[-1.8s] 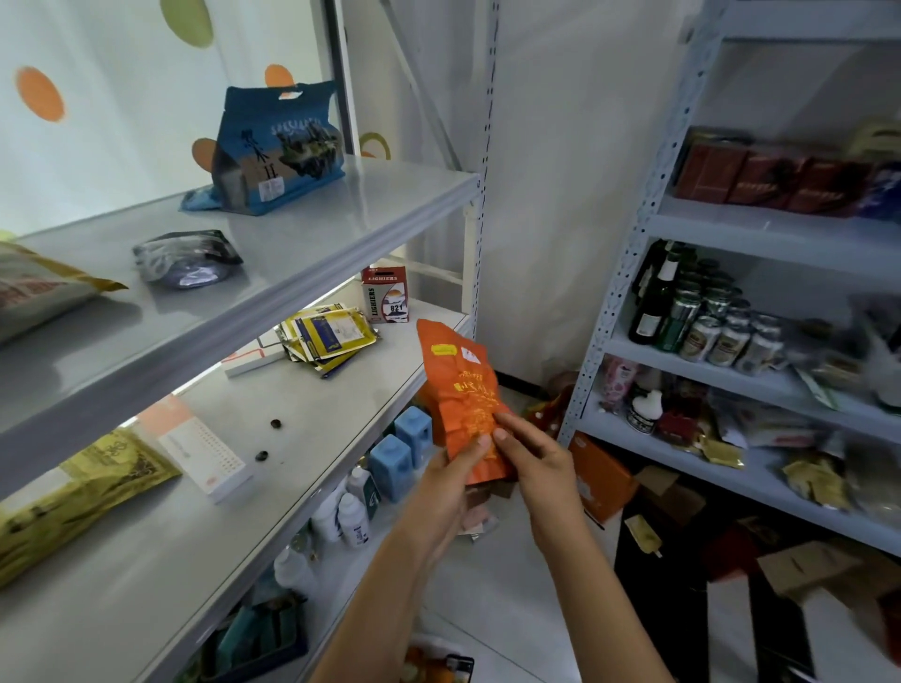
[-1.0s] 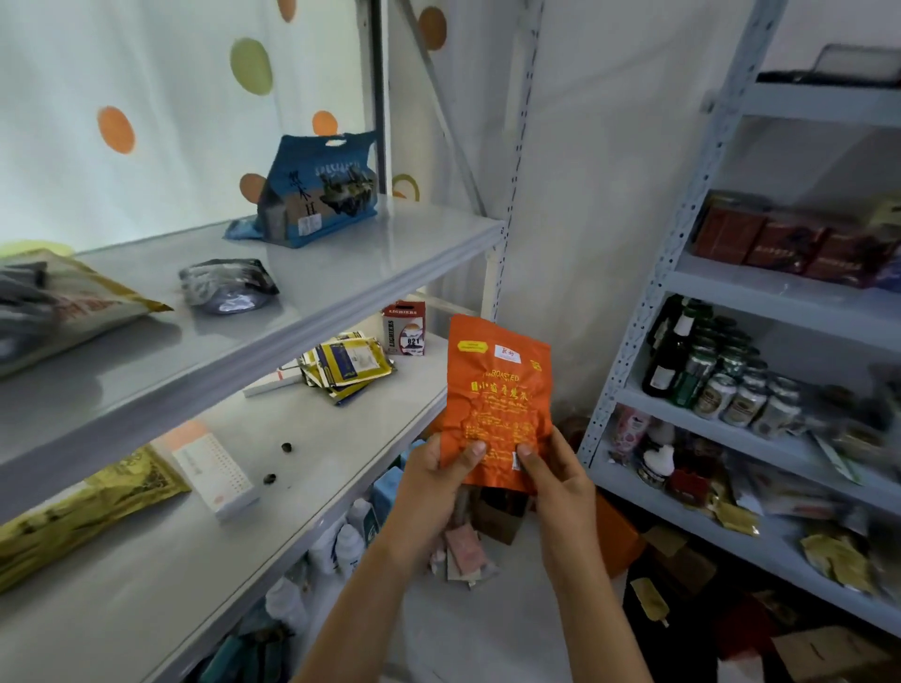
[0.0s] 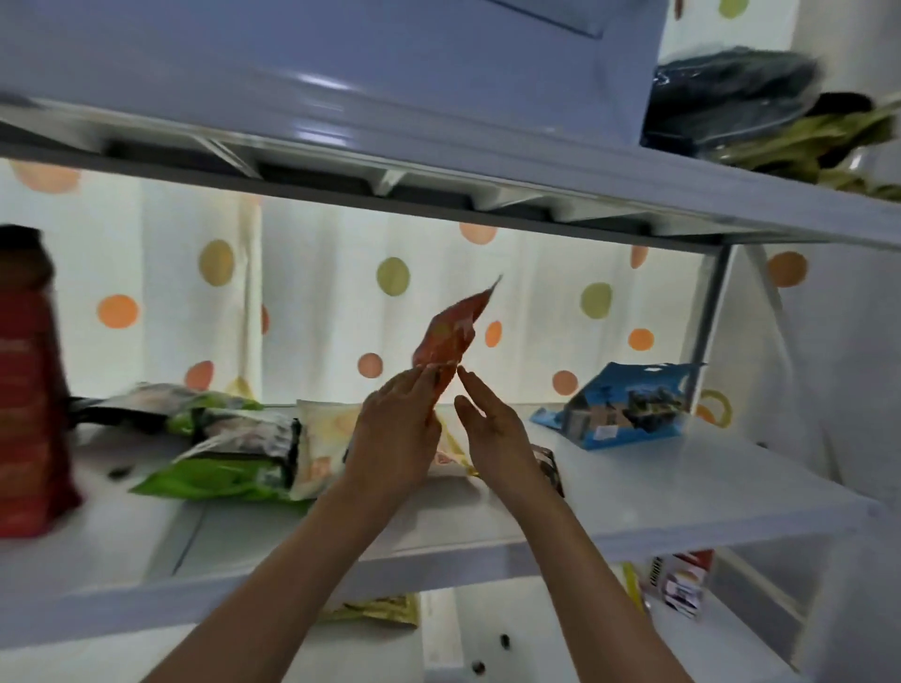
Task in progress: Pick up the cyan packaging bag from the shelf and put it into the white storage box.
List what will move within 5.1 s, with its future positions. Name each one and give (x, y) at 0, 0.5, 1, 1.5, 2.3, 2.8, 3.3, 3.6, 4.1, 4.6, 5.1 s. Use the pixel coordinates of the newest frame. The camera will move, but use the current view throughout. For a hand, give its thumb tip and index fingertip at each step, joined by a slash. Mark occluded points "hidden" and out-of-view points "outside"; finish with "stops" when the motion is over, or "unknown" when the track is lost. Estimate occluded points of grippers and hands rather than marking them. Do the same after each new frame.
orange snack pouch: (448, 342) (391, 407) (367, 423) stops
cyan packaging bag: (629, 407) (629, 407) (629, 407) (629, 407) (626, 367) (619, 365) (697, 387) (781, 506) outside outside outside
left hand: (430, 418)/(443, 371) (411, 440)/(415, 429) (532, 461)/(525, 439) (591, 464)/(583, 455) (585, 453)/(586, 423) (583, 450)/(585, 425) (568, 451)/(578, 428) (664, 435)/(675, 438) outside outside outside
right hand: (459, 398)/(459, 367) (496, 444)/(490, 411) (592, 472)/(587, 439) (617, 474)/(634, 434) (656, 361)/(649, 373) (655, 367)/(654, 374) (709, 385)/(716, 396) (759, 429)/(790, 444) outside outside outside

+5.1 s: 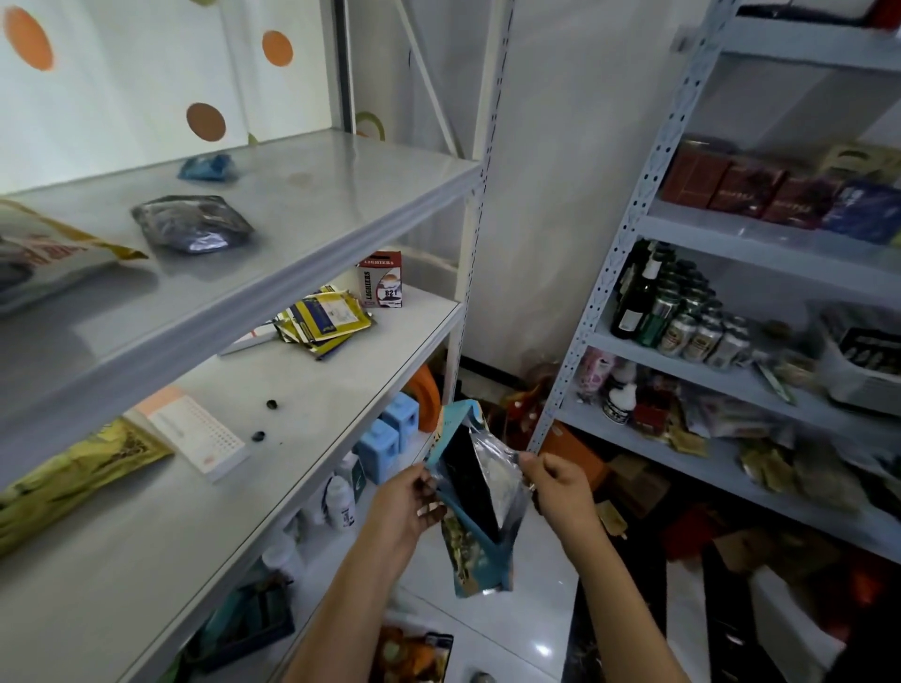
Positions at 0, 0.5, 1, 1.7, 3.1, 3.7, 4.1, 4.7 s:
cyan packaging bag: (477, 500) (440, 500) (441, 524) (447, 560) (393, 614) outside outside outside
left hand: (429, 470)/(434, 478) (435, 469)/(447, 468) (411, 471)/(421, 476) (466, 516)/(468, 509) (309, 646)/outside outside outside outside
right hand: (521, 455)/(532, 489) (455, 494)/(455, 490) (472, 506)/(473, 518) (488, 527)/(475, 530) (453, 562)/(441, 561) (402, 653)/(421, 658) outside (411, 675)/(401, 663)

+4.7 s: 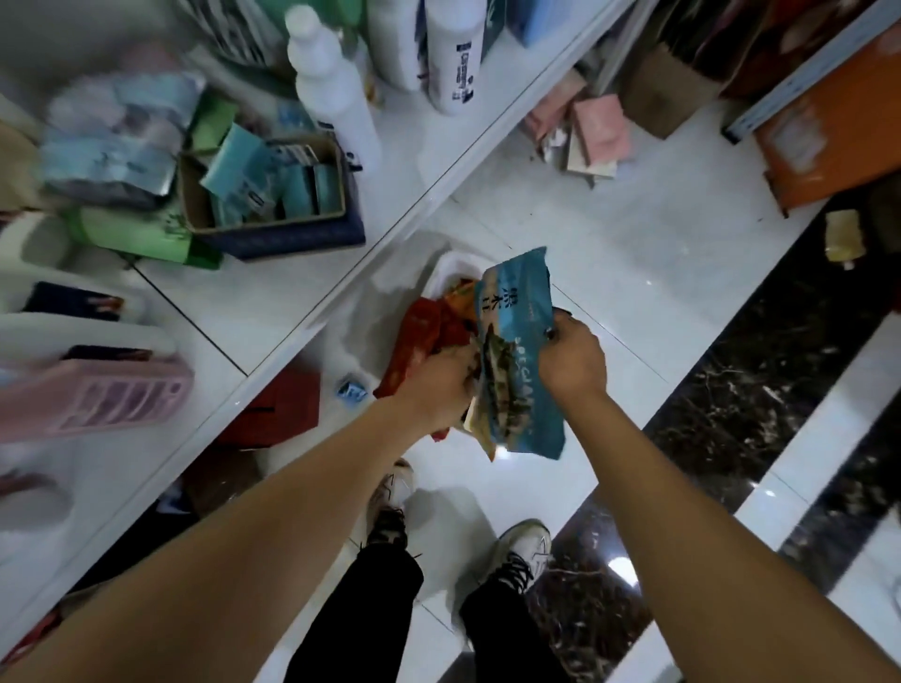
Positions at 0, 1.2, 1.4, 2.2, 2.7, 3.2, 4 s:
cyan packaging bag: (518, 355) (497, 273) (492, 271) (489, 284) stops
white storage box filled with snack packets: (450, 331) (450, 331) (450, 331) (450, 331) (450, 331) (456, 366) (365, 303)
left hand: (475, 372)/(483, 362) (451, 277)/(445, 252) (457, 284)/(455, 263) (429, 453)/(446, 420) (452, 479)/(464, 457) (450, 448)/(467, 431) (358, 398)/(358, 370)
right hand: (543, 347)/(528, 327) (489, 284)/(494, 257) (496, 286)/(496, 254) (519, 455)/(524, 429) (501, 455)/(508, 439) (503, 435)/(503, 418) (400, 372)/(395, 362)

